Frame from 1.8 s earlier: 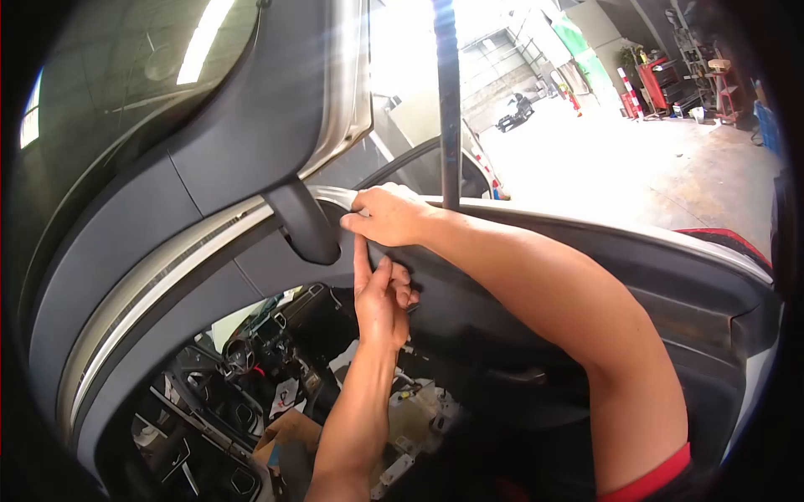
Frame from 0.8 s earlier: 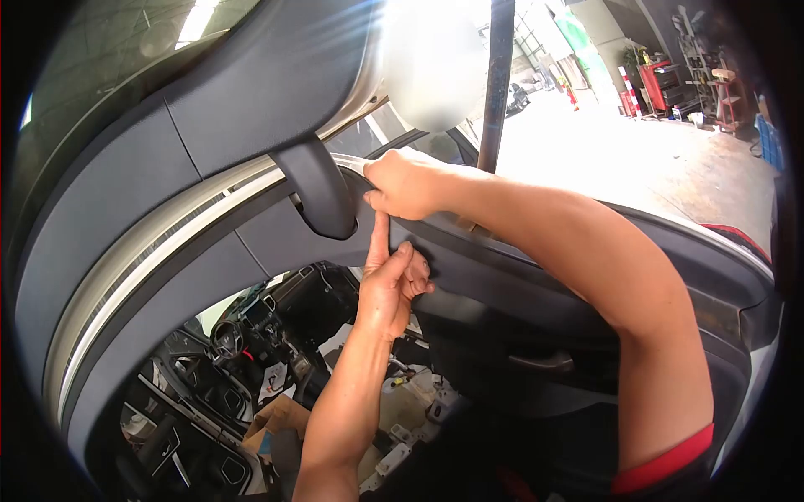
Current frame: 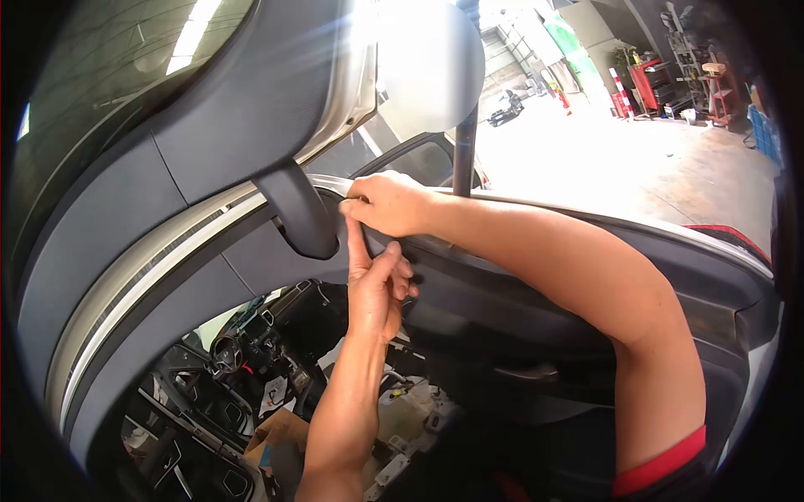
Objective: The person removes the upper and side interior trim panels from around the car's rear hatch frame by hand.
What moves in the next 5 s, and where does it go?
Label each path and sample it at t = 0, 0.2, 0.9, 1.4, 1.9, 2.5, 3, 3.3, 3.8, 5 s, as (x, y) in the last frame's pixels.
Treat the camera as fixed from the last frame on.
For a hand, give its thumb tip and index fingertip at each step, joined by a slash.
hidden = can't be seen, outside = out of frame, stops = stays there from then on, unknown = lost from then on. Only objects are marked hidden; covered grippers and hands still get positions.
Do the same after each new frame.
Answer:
left hand: (392, 244)/(354, 217) (395, 250)/(358, 218) (324, 268)/(315, 245) (370, 276)/(363, 254) (385, 255)/(350, 215) (389, 254)/(349, 212) (409, 270)/(378, 231) (409, 272)/(391, 235) (408, 275)/(396, 238) (410, 278)/(404, 247)
right hand: (343, 215)/(359, 206) (341, 224)/(354, 206) (350, 212)/(362, 203) (341, 212)/(356, 204) (344, 201)/(359, 204) (336, 211)/(342, 204) (337, 200)/(348, 196) (333, 212)/(343, 197) (333, 189)/(346, 191) (327, 198)/(335, 193)

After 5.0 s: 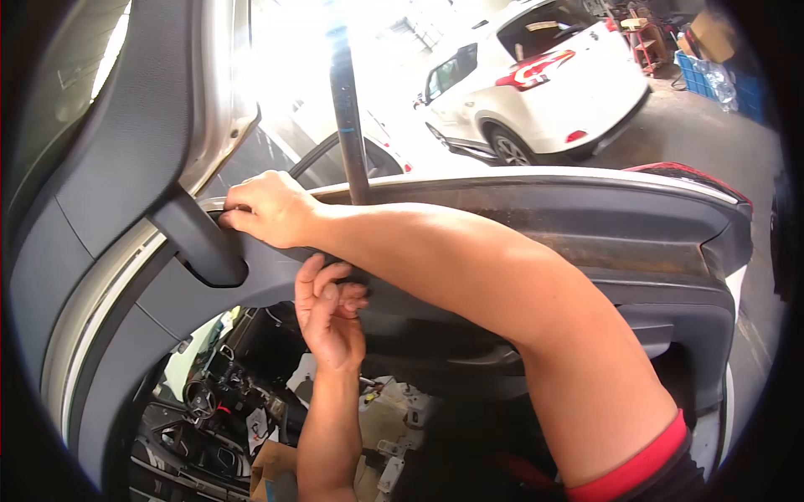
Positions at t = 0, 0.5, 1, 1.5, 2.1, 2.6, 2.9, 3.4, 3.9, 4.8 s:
left hand: (325, 288)/(314, 256) (327, 283)/(323, 262) (335, 285)/(330, 266) (332, 288)/(326, 263) (337, 286)/(332, 258) (342, 291)/(335, 262) (347, 289)/(342, 262) (272, 431)/(268, 421) unknown
right hand: (226, 222)/(235, 214) (225, 209)/(235, 205) (224, 217)/(236, 216) (222, 223)/(222, 204) (236, 213)/(236, 203) (221, 220)/(213, 208) (225, 219)/(226, 208) (249, 256)/(242, 208) (364, 309)/(360, 283) (484, 497)/(517, 488)

